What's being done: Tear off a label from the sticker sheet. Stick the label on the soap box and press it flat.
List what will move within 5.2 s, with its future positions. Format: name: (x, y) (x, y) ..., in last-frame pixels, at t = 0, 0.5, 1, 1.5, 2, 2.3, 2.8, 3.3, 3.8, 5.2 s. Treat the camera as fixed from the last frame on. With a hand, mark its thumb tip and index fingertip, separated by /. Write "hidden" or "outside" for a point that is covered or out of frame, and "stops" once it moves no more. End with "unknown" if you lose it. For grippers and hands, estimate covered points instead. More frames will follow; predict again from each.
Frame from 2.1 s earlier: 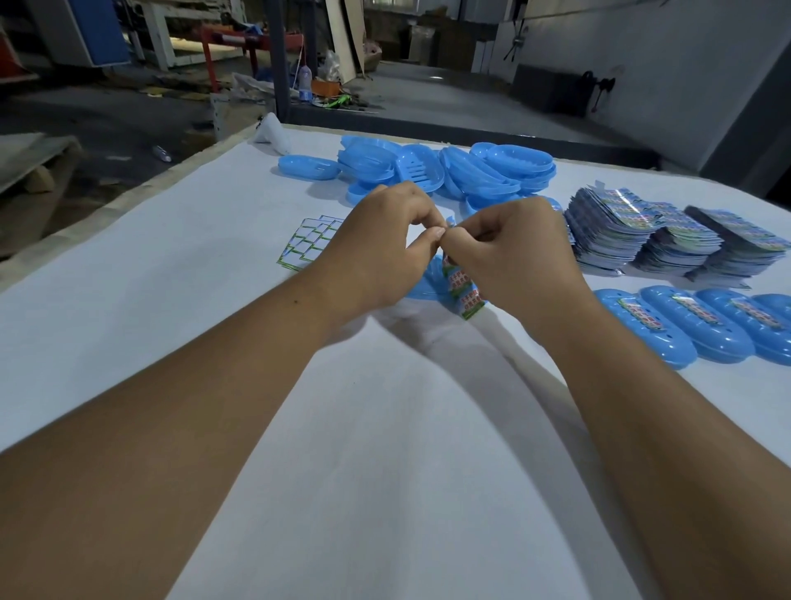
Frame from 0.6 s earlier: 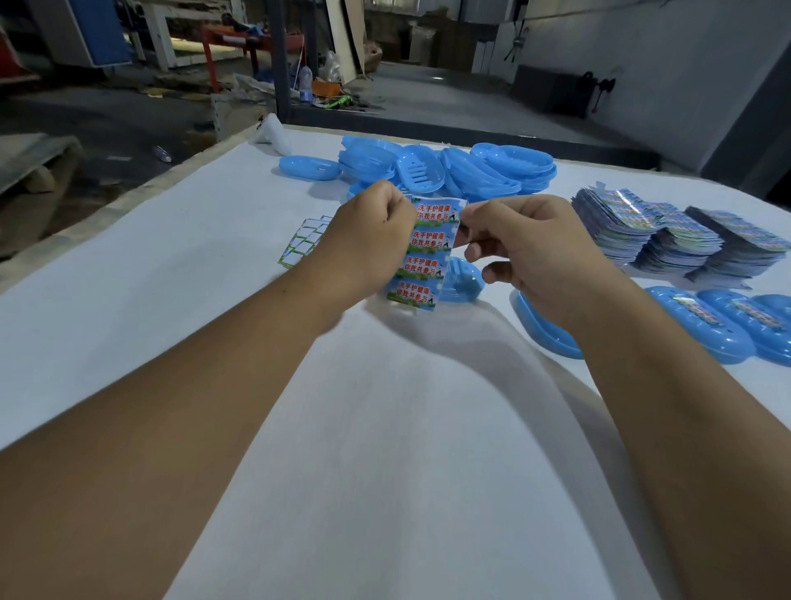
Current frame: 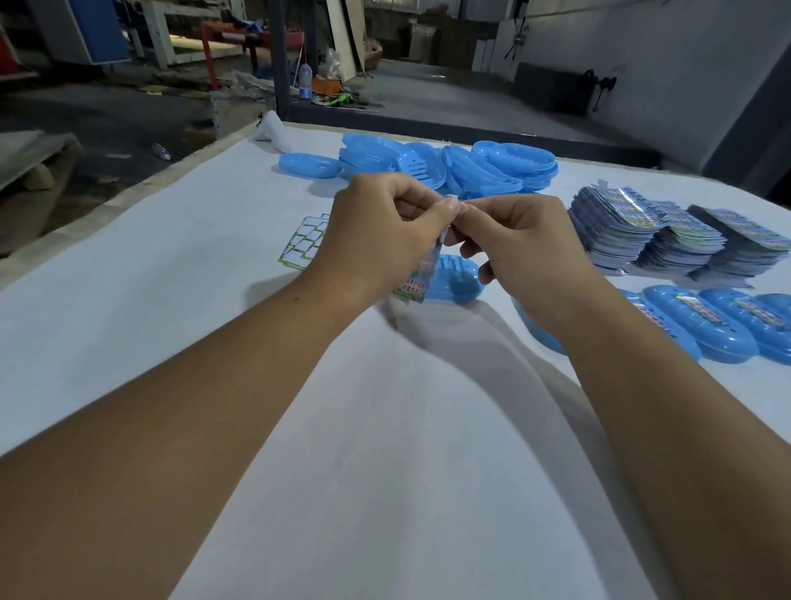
colorful sticker sheet: (425, 257) (440, 248) (470, 256) (395, 240) (316, 254) (307, 252) stops
small colorful label: (447, 208) (423, 198) (407, 189) (413, 210) (419, 232) (422, 245) (451, 252) (446, 246) (437, 251) (438, 263)
left hand: (451, 195)/(441, 202) (421, 190)/(420, 203) (392, 173)/(396, 190) (409, 216)/(399, 227) (346, 197)/(314, 209) (425, 218)/(375, 180) (443, 223)/(391, 179) (427, 212)/(410, 240) (424, 245)/(418, 258) (430, 255)/(409, 274)
right hand: (458, 206)/(442, 222) (485, 219)/(472, 244) (512, 221)/(502, 253) (470, 225)/(457, 239) (457, 223)/(449, 233) (467, 211)/(459, 237) (455, 250)/(457, 267) (460, 238)/(470, 255) (445, 246)/(459, 264) (440, 261)/(455, 273)

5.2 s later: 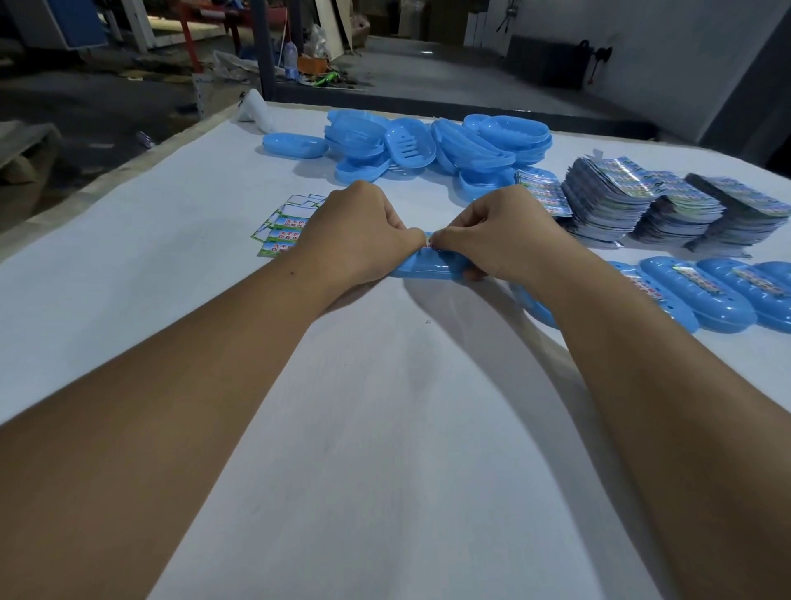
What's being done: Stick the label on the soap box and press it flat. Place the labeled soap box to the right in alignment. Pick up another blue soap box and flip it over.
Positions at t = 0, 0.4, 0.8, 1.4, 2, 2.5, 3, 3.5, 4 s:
blue soap box: (428, 260) (428, 260) (428, 260) (428, 260) (467, 295) (537, 306) (544, 311) stops
left hand: (420, 232)/(398, 253) (419, 231)/(393, 247) (423, 221)/(393, 214) (394, 175)/(365, 203) (402, 194)/(372, 222) (404, 202)/(373, 229) (400, 214)/(376, 230) (449, 206)/(454, 188) (481, 188)/(467, 178)
right hand: (430, 238)/(445, 250) (432, 233)/(449, 251) (441, 225)/(457, 241) (457, 196)/(470, 223) (414, 271)/(458, 262) (501, 264)/(497, 240) (502, 261)/(497, 242) (462, 260)/(466, 245) (464, 256)/(471, 243)

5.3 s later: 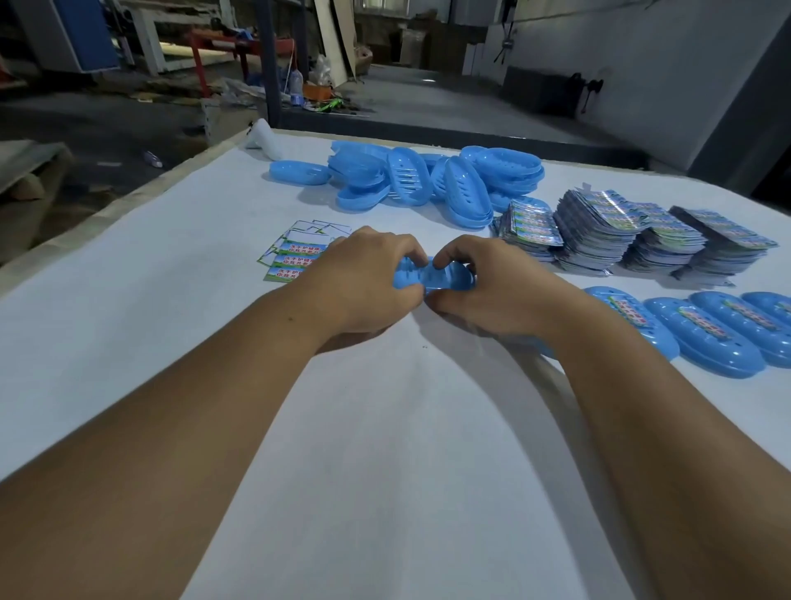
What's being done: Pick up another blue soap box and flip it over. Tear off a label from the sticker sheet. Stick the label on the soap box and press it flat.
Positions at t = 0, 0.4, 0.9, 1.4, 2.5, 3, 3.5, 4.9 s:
colorful sticker sheet: (297, 257) (305, 260) (316, 264) (383, 216) (441, 238) (437, 244) (402, 240) hidden
small colorful label: hidden hidden hidden (389, 207) (441, 224) (433, 234) (438, 229) (432, 235)
left hand: (424, 285)/(428, 261) (320, 232)/(295, 223) (325, 259)/(293, 225) (367, 212)/(369, 200) (417, 226)/(425, 234) (422, 226)/(426, 235) (372, 222)/(376, 233) (428, 227)/(436, 247)
right hand: (425, 296)/(435, 268) (460, 230)/(463, 213) (462, 228)/(460, 217) (449, 226)/(451, 216) (439, 227)/(450, 238) (436, 225)/(434, 245) (455, 228)/(451, 250) (435, 227)/(442, 252)

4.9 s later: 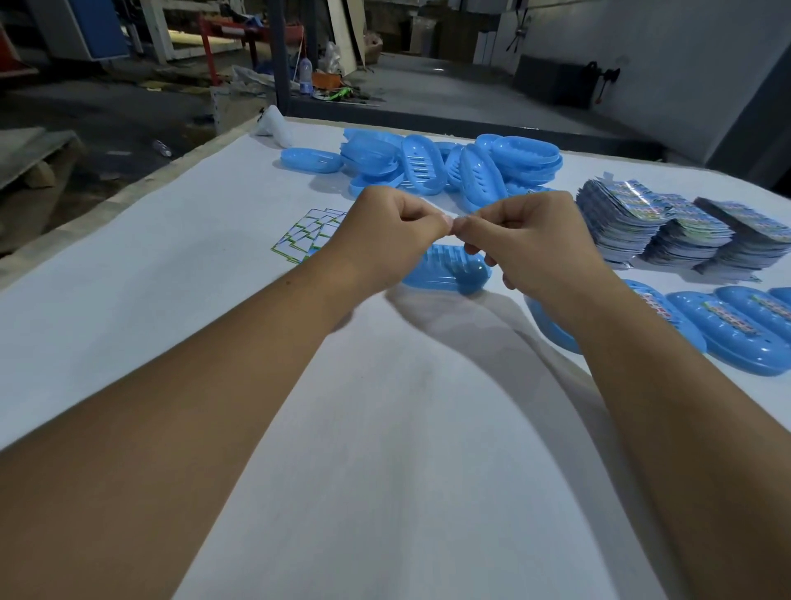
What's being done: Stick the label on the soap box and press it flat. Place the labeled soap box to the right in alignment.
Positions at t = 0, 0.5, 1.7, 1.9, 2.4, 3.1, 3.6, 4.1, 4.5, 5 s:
blue soap box: (441, 268) (441, 268) (441, 268) (441, 268) (441, 268) (441, 268) (441, 266) (505, 317) (520, 322) (582, 323)
small colorful label: (451, 224) (454, 221) (445, 253) (445, 254) hidden hidden (444, 257) hidden hidden hidden
left hand: (447, 215)/(455, 236) (437, 198)/(434, 220) (433, 249)/(417, 264) (429, 249)/(415, 265) (437, 240)/(412, 250) (441, 235)/(405, 231) (416, 199)/(396, 218) (422, 214)/(400, 232) (425, 220)/(404, 239) (432, 224)/(409, 244)
right hand: (455, 215)/(462, 241) (466, 214)/(470, 241) (443, 242)/(464, 266) (445, 243)/(464, 265) (452, 244)/(476, 274) (449, 243)/(486, 252) (421, 277)/(420, 221) (449, 283)/(476, 273) (454, 297)/(466, 267) (531, 293)/(514, 266)

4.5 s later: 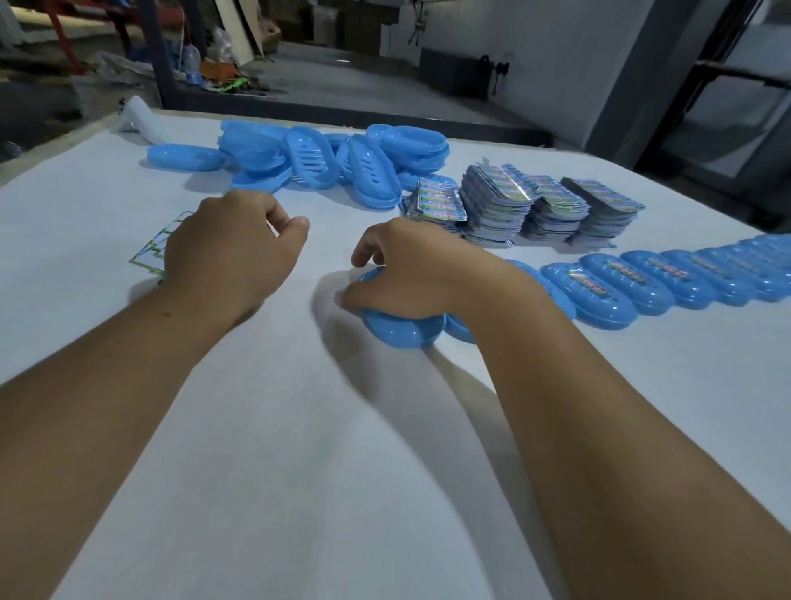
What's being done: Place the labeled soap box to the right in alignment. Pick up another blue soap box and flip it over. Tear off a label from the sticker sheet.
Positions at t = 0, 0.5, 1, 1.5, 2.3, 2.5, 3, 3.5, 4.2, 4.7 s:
colorful sticker sheet: (182, 261) (182, 261) (182, 261) (182, 261) (182, 261) (182, 261) (182, 261) (182, 261) (182, 261) (213, 258)
blue soap box: (399, 310) (456, 304) (437, 307) stops
blue soap box: (373, 171) (373, 171) (373, 171) (373, 171) (355, 158) (346, 152) (331, 194) (325, 241) (316, 267) (314, 271)
left hand: (303, 215)/(283, 236) (310, 218)/(288, 242) (311, 227)/(290, 248) (325, 210)/(333, 186) (346, 175)/(342, 178) (355, 158)/(345, 148) (345, 199)/(337, 194) (349, 284)/(336, 199) (351, 284)/(339, 231) (247, 256)/(197, 227)
right hand: (339, 292)/(354, 260) (417, 280)/(403, 254) (372, 264)/(365, 238) (354, 265)/(349, 262) (348, 267)/(347, 261) (349, 260)/(350, 246) (383, 219)/(343, 171) (341, 220)/(352, 211) (358, 205)/(368, 224) (358, 208)/(368, 228)

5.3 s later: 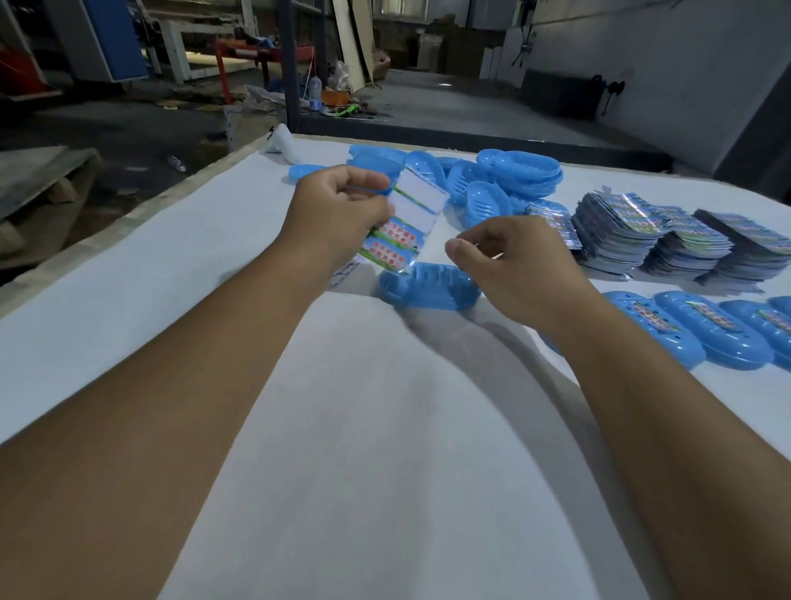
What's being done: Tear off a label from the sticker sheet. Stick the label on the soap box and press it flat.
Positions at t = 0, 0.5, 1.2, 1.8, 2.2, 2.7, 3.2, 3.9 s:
colorful sticker sheet: (404, 221) (451, 218) (452, 223) (462, 225) (436, 230) (390, 236) (339, 261) (304, 264)
small colorful label: (399, 234) (448, 231) (444, 239) (458, 238) (457, 236) (481, 231) (476, 234) (455, 236)
left hand: (393, 206)/(388, 183) (423, 224)/(421, 200) (437, 236)/(428, 205) (434, 238)/(421, 210) (406, 233)/(399, 212) (357, 212)/(359, 206) (316, 242)/(304, 231) (453, 228)/(451, 247)
right hand: (449, 239)/(455, 257) (468, 223)/(471, 228) (442, 231)/(446, 253) (460, 234)/(457, 252) (479, 230)/(473, 252) (507, 220)/(494, 245) (499, 222)/(490, 245) (466, 230)/(462, 250)

